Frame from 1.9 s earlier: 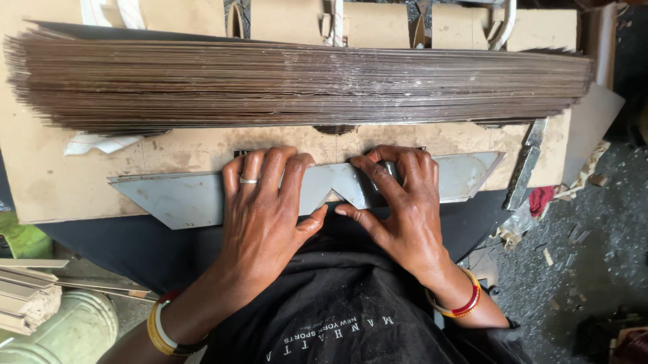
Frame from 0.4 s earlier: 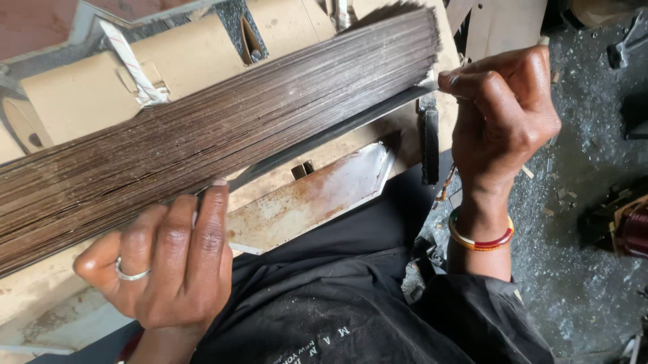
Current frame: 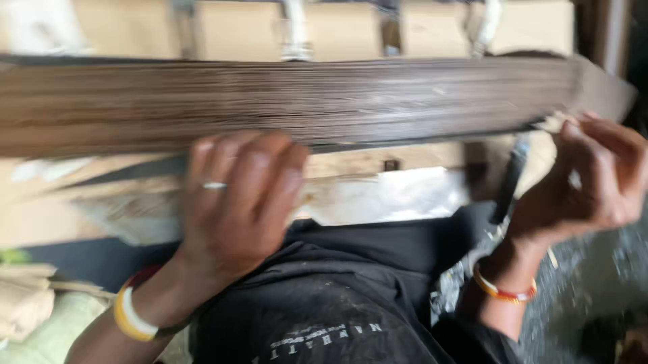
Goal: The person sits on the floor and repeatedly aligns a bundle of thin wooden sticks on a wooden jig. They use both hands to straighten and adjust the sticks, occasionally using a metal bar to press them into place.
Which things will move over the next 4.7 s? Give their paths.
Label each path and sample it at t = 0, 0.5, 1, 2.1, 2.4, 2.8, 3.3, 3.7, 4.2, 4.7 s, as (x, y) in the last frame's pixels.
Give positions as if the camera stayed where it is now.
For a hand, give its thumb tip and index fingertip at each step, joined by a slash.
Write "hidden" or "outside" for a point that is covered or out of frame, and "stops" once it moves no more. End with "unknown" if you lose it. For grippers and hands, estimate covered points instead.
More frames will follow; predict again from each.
grey notched metal strip: (309, 152) (304, 152) (297, 143) hidden hidden hidden hidden hidden hidden hidden
rusty notched metal strip: (309, 197) (309, 197) (309, 197) (302, 191) (305, 189) (303, 185) (275, 142) (280, 137) (319, 136) (341, 166)
left hand: (292, 165)/(290, 153) (286, 153)/(281, 154) (132, 147)/(134, 155) (288, 233)/(273, 177) (290, 234)/(274, 178) (126, 199)/(115, 189) outside outside outside (63, 152)/(29, 146)
right hand: (564, 130)/(560, 131) (548, 132)/(541, 137) (510, 141)/(506, 139) (331, 220)/(342, 167) (334, 211)/(362, 166) (385, 189)/(384, 176) (388, 157)/(374, 138) (376, 159)/(366, 140) (401, 189)/(405, 168) (423, 201)/(413, 179)

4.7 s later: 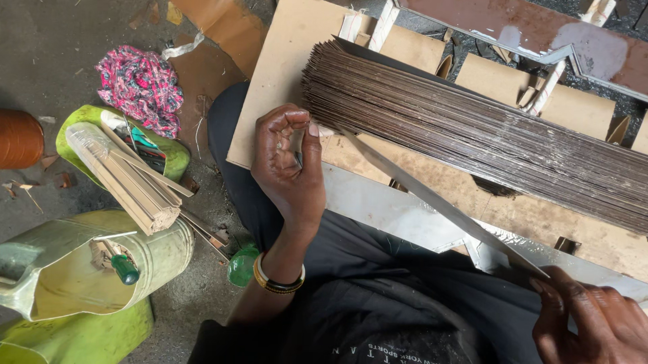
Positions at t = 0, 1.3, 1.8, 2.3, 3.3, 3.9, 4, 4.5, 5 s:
rusty notched metal strip: (468, 224) (461, 186) (478, 187) (499, 201) (480, 188) (473, 200) (470, 201) hidden hidden
grey notched metal strip: (454, 233) (454, 233) (454, 233) (454, 233) (454, 233) (454, 233) (454, 233) (461, 235) (452, 250)
left hand: (313, 127)/(304, 116) (302, 138)/(288, 137) (377, 165)/(369, 142) (502, 198)/(497, 203) (350, 140)/(347, 149) (349, 160)/(341, 169) (346, 162)/(341, 172) (438, 263)/(443, 214) (425, 275)/(431, 228)
right hand: (554, 298)/(551, 271) (588, 224)/(595, 237) (568, 224)/(583, 241) (577, 221)/(578, 245) (610, 230)/(615, 240) (604, 251)/(609, 266) (599, 255)/(606, 270) (468, 275)/(516, 234) (470, 274)/(508, 256)

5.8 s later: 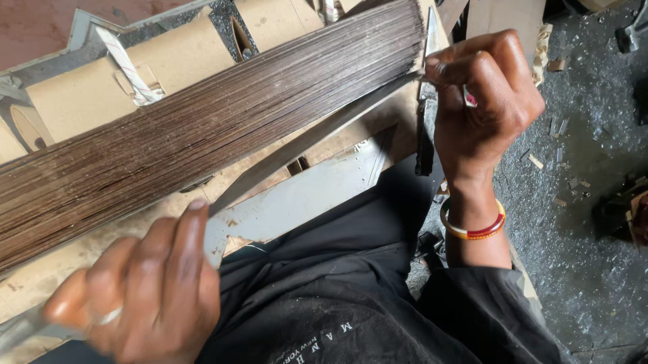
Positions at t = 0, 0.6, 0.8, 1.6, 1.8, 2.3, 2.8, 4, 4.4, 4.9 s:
grey notched metal strip: (221, 202) (219, 181) (232, 189) (245, 184) (218, 170) (257, 184) (197, 178) (153, 197) (151, 200) (155, 196)
knife with taped handle: (427, 106) (427, 106) (427, 106) (427, 106) (427, 106) (427, 106) hidden (453, 128) (418, 188) (310, 201)
left hand: (184, 231)/(191, 199) (194, 207)/(203, 176) (196, 221)/(209, 198) (211, 201)/(220, 173) (183, 207)/(195, 177) (231, 213)/(234, 190) (174, 206)/(163, 197) (132, 189)/(134, 199) (131, 187)/(132, 202) (155, 186)/(147, 193)
right hand: (438, 60)/(445, 81) (445, 43)/(452, 66) (446, 48)/(452, 67) (466, 43)/(466, 51) (450, 37)/(457, 56) (468, 51)/(472, 58) (430, 71)/(424, 74) (452, 105)/(458, 109) (440, 173)/(463, 166) (323, 188)/(324, 170)

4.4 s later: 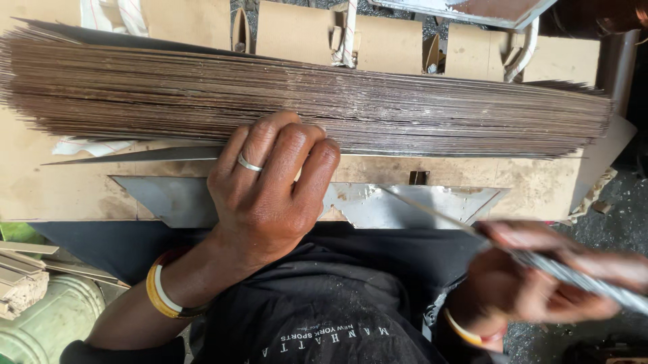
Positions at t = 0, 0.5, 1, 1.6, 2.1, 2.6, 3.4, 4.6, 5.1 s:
grey notched metal strip: (339, 155) (344, 154) (334, 151) (335, 143) (329, 149) (339, 142) hidden hidden hidden
grey notched metal strip: (334, 197) (334, 197) (334, 197) (334, 197) (334, 197) (334, 197) (330, 202) (304, 145) (318, 148)
knife with taped handle: (526, 258) (472, 227) (647, 233) (514, 203) stops
left hand: (316, 133)/(317, 147) (333, 143)/(329, 146) (311, 141)/(305, 151) (188, 139)/(198, 136) (200, 141)/(197, 148) (191, 146)/(193, 142) (263, 210)/(285, 195) (35, 121)/(46, 125) (129, 132)/(101, 127)
right hand: (545, 255)/(570, 259) (461, 218)/(466, 203) (624, 238)/(632, 226) (499, 156)/(508, 161) (526, 161)/(509, 166) (512, 159)/(498, 161) (390, 208)/(392, 214) (391, 154)/(398, 145) (407, 180)/(408, 164)

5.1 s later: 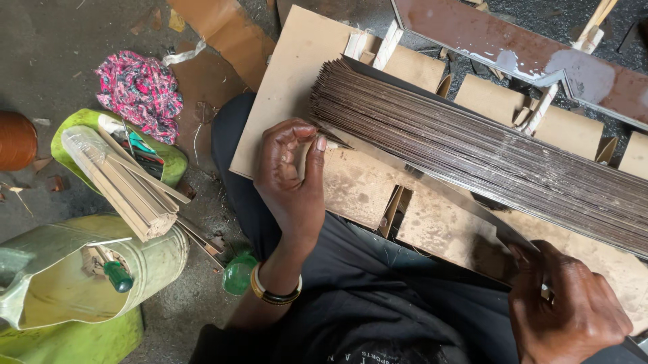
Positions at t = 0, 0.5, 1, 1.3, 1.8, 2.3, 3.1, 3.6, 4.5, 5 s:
grey notched metal strip: (466, 204) (471, 199) (472, 200) (481, 204) (472, 210) (473, 206) (472, 213) hidden hidden hidden
small stack of notched metal strips: (557, 61) (557, 61) (557, 61) (557, 61) (557, 61) hidden hidden (565, 68) (544, 65) (566, 63)
brown notched metal strip: hidden hidden hidden hidden hidden hidden hidden (585, 75) (556, 69) (578, 68)
left hand: (321, 143)/(310, 133) (324, 140)/(309, 130) (324, 141)/(310, 133) (318, 139)/(321, 132) (338, 162)/(308, 157) (318, 153)/(324, 151) (335, 160)/(340, 162) (460, 80)/outside (461, 65)/(504, 19) (480, 69)/(531, 14)
right hand: (537, 264)/(544, 249) (527, 248)/(532, 238) (517, 233)/(529, 225) (527, 229)/(549, 222) (565, 237)/(574, 257) (557, 237)/(569, 243) (569, 248)/(573, 263) outside (626, 135)/outside outside

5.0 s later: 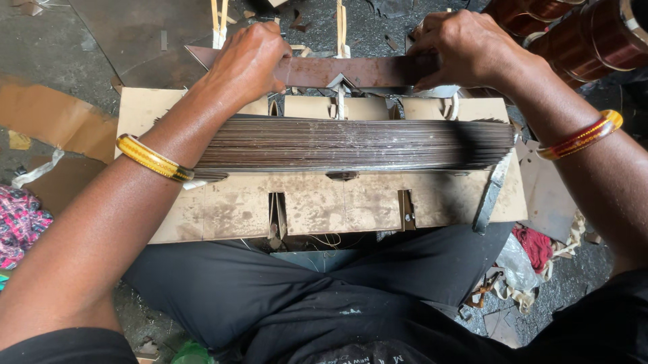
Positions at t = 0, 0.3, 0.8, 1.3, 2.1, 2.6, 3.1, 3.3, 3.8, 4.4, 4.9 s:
small stack of notched metal strips: (341, 71) (342, 56) (338, 234) (329, 220) (334, 219) (344, 219) stops
brown notched metal strip: (341, 71) (342, 56) (338, 231) (328, 217) (333, 216) (346, 227) (370, 213) (375, 194) (370, 193) (341, 187) (333, 184)
left hand: (289, 90)/(298, 48) (289, 78)/(296, 32) (270, 259)/(274, 212) (329, 246)/(316, 202) (331, 236)/(318, 203) (347, 255)/(330, 205) (333, 236)/(341, 224) (341, 224)/(348, 207) (357, 196)/(368, 183) (337, 189)/(339, 184) (269, 192)/(277, 188)
right hand: (401, 91)/(389, 42) (425, 81)/(423, 30) (426, 250)/(416, 217) (343, 233)/(348, 199) (339, 234)/(350, 197) (351, 227)/(361, 210) (489, 193)/(492, 192) (512, 171)/(512, 173) (504, 178)/(509, 187) (493, 183)/(489, 185) (475, 194)/(467, 185)

